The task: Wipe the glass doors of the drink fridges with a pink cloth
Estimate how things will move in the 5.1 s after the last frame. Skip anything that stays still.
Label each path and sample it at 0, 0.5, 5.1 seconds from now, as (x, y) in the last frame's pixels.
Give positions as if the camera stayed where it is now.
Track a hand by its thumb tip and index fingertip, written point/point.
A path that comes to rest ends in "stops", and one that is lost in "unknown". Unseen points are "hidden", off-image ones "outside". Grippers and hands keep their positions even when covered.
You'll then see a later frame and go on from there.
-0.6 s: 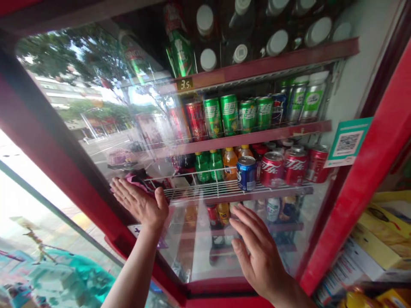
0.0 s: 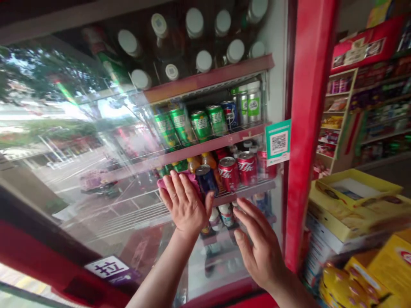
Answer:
pink cloth: (180, 185) (237, 176) (144, 115)
left hand: (212, 192)/(181, 175) (247, 192)/(255, 172) unknown
right hand: (239, 231)/(233, 210) (288, 234)/(277, 224) (154, 144)/(123, 112)

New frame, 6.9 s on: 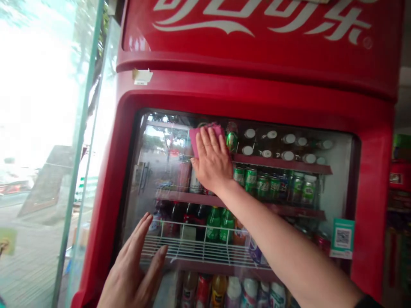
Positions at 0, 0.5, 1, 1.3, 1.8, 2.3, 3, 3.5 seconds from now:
pink cloth: (206, 139) (238, 140) (160, 168) (154, 197) (142, 146) (146, 219) (166, 233) (194, 190)
left hand: (161, 248)/(151, 216) (137, 249)/(128, 216) (122, 265)/(119, 227) (117, 272)/(118, 232) (113, 269)/(112, 231) (98, 298)/(101, 251) (108, 304)/(112, 256) (122, 290)/(124, 248)
right hand: (192, 159)/(196, 134) (219, 154)/(231, 131) (154, 192)/(148, 166) (153, 216)/(140, 195) (131, 170)/(125, 142) (145, 242)/(131, 221) (162, 259)/(155, 235) (172, 206)/(187, 183)

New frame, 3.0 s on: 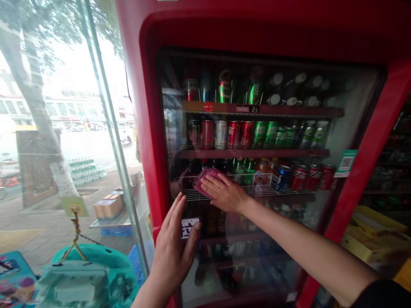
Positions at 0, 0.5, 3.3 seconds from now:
pink cloth: (208, 181) (232, 142) (322, 177)
left hand: (194, 224)/(185, 197) (198, 216)/(189, 191) (256, 229)/(246, 207)
right hand: (209, 199)/(201, 183) (211, 159)/(225, 136) (310, 186)/(331, 173)

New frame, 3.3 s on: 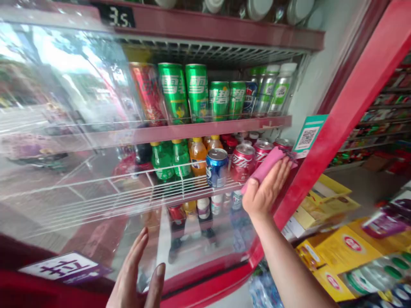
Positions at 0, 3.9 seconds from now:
pink cloth: (268, 168) outside
right hand: (252, 180)/(282, 162) outside

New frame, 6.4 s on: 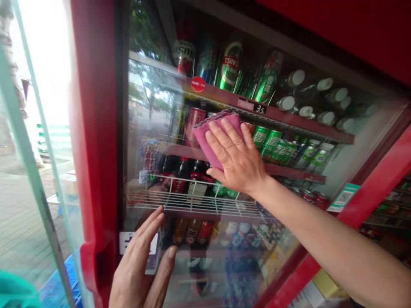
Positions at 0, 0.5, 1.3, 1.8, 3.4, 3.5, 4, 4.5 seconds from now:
pink cloth: (217, 137) (198, 43) (178, 195) (229, 272) hidden hidden hidden hidden
red-framed glass fridge door: (231, 197) (231, 197) (231, 197) (231, 197) (151, 294) (143, 301) outside outside
left hand: (169, 249)/(163, 217) (132, 263)/(123, 229) (111, 299)/(113, 255) outside/(169, 282) unknown
right hand: (204, 173)/(201, 136) (160, 72)/(173, 13) (174, 214)/(162, 199) (240, 266)/(240, 256) (82, 307)/(112, 277) (93, 294)/(113, 282) (121, 278)/(134, 270) outside

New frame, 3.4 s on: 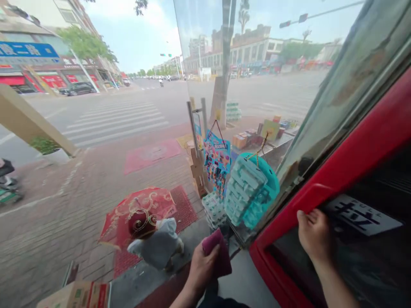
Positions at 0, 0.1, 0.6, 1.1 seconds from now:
pink cloth: (218, 252) (211, 252) (210, 257) (225, 251)
red-framed glass fridge door: (366, 252) (346, 247) (336, 266) (388, 265)
left hand: (222, 245)/(220, 243) (215, 244)/(213, 244) (214, 253)/(213, 252) (229, 247)/(229, 246)
right hand: (299, 211)/(306, 208) (300, 209)/(306, 212) (309, 214)/(314, 217) (296, 223)/(296, 229)

